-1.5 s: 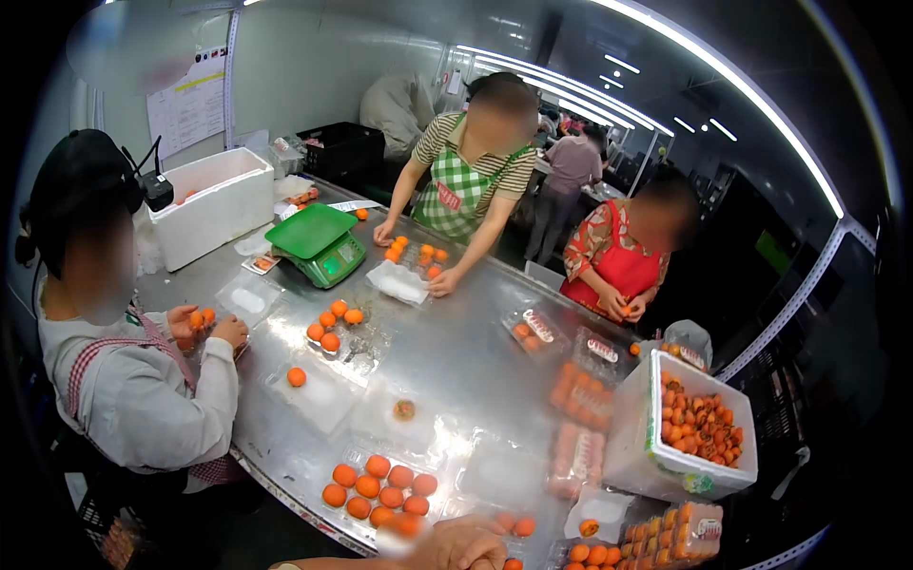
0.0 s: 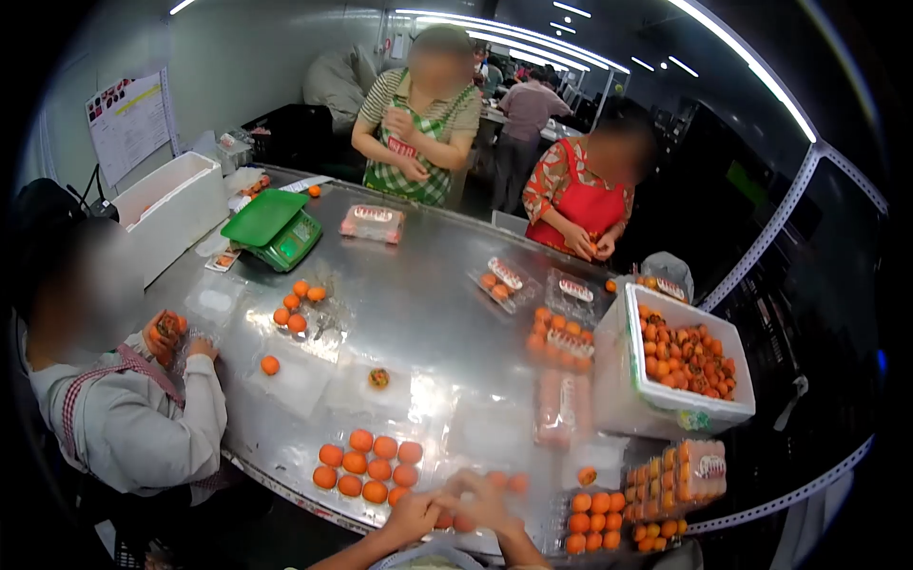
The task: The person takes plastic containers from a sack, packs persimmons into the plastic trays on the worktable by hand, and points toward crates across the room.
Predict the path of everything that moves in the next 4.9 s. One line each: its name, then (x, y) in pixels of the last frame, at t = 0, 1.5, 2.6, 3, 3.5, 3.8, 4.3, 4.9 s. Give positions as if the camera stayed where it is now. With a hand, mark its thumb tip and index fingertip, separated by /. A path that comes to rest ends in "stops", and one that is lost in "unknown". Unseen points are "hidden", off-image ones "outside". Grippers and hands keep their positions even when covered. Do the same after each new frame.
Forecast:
left hand: (443, 502)/(449, 500) (453, 516)/(455, 520) (410, 485)/(408, 501) (449, 507)/(447, 516) (450, 499)/(438, 522) (444, 492)/(445, 507) (444, 495)/(446, 493) (443, 502)/(440, 497)
right hand: (437, 498)/(448, 492) (448, 517)/(462, 514) (467, 470)/(459, 478) (428, 517)/(410, 509) (431, 489)/(424, 513) (432, 484)/(421, 494) (439, 474)/(446, 470) (436, 477)/(443, 477)

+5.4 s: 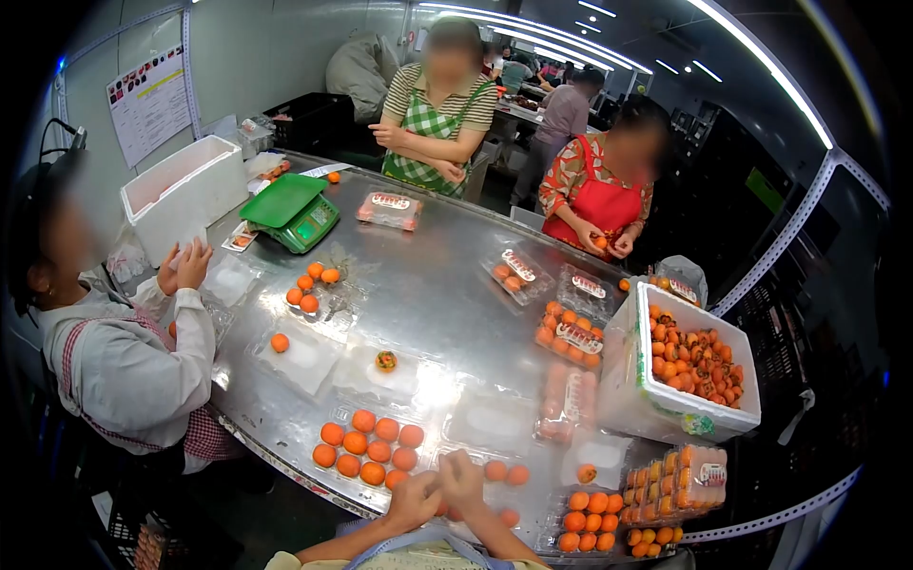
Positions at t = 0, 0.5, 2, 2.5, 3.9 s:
left hand: (441, 489)/(439, 484) (441, 482)/(441, 479) (444, 490)/(450, 485) (394, 468)/(398, 470) (405, 514)/(400, 516)
right hand: (440, 458)/(444, 463) (461, 459)/(459, 464) (454, 460)/(455, 467) (535, 361)/(536, 363) (393, 484)/(401, 486)

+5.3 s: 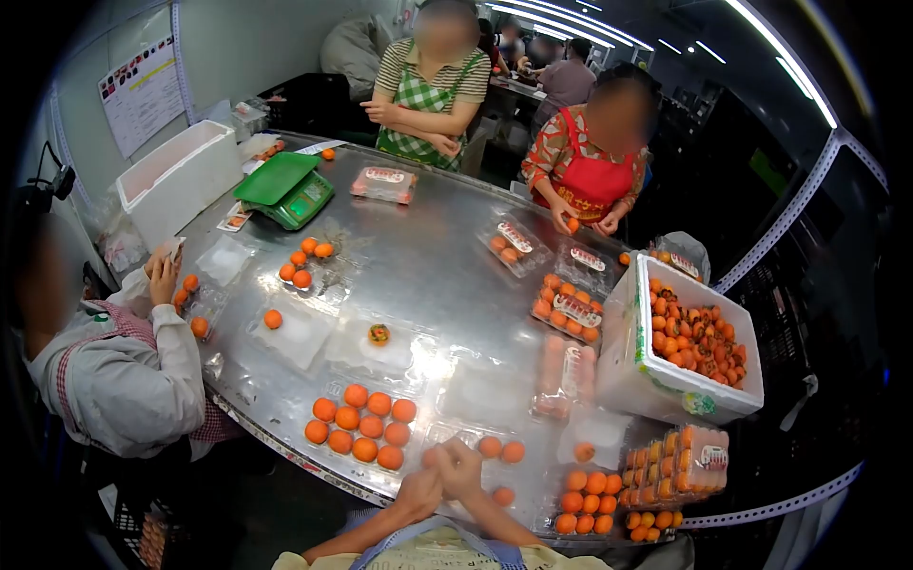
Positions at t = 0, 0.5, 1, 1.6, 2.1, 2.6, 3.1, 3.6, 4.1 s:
left hand: (442, 476)/(443, 480) (442, 472)/(439, 477) (433, 479)/(431, 485) outside outside outside outside outside unknown
right hand: (437, 447)/(441, 456) (438, 443)/(447, 456) (798, 490)/(810, 486) unknown

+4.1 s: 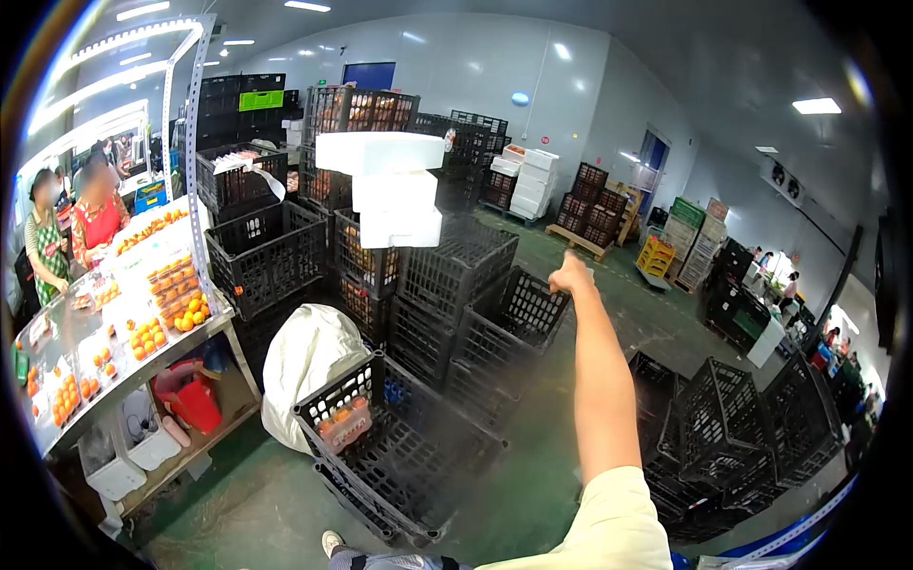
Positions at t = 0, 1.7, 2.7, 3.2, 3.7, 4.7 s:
left hand: (351, 534)/(353, 537) (245, 530)/(245, 531) outside outside outside (131, 487)/(132, 491)
right hand: (559, 277)/(577, 246) (446, 242)/(462, 203) (305, 455)/(294, 428) (299, 239)/(310, 205) (302, 494)/(309, 491) (176, 348)/(179, 356)

